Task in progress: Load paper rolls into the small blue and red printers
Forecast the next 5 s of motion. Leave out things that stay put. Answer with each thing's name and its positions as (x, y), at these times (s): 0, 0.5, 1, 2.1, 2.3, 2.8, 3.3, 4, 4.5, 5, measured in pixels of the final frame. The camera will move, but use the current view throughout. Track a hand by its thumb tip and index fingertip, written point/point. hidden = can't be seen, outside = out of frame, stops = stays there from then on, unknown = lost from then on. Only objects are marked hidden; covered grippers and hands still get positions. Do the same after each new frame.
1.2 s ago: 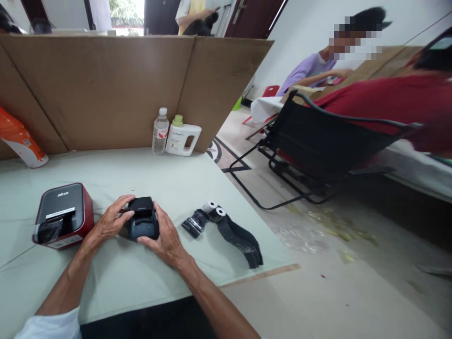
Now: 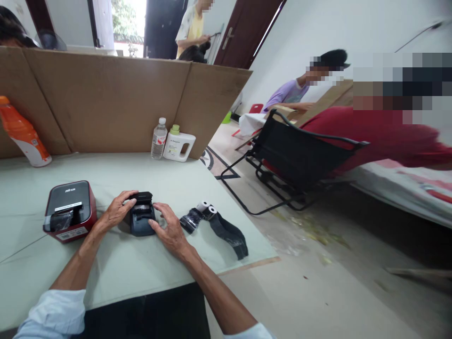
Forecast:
white paper roll with printed end: (142, 210) (142, 210) (141, 210) (149, 208) (179, 198) (174, 200) stops
black printed paper roll: (189, 222) (189, 222) (189, 222) (189, 222) (189, 222) (189, 222) (191, 218) (186, 221) (184, 225) (146, 213)
right hand: (152, 220)/(150, 205) (149, 215)/(145, 204) (147, 213)/(142, 212) (160, 198)/(155, 199) (189, 189)/(186, 190) (186, 191)/(182, 189) (192, 227)/(195, 224) (183, 226)/(187, 226) (191, 224)/(182, 227) (153, 209)/(142, 208)

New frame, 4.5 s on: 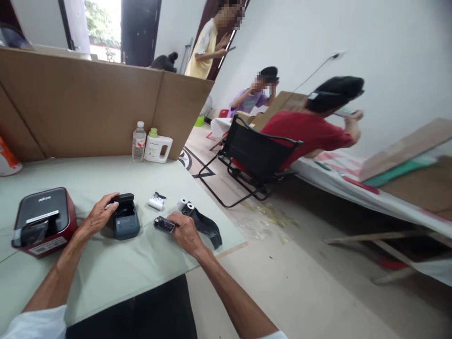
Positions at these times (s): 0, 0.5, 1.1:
black printed paper roll: (165, 225) (128, 217) (123, 220)
right hand: (172, 224)/(164, 227) (135, 212)/(125, 213) (133, 213)/(122, 215)

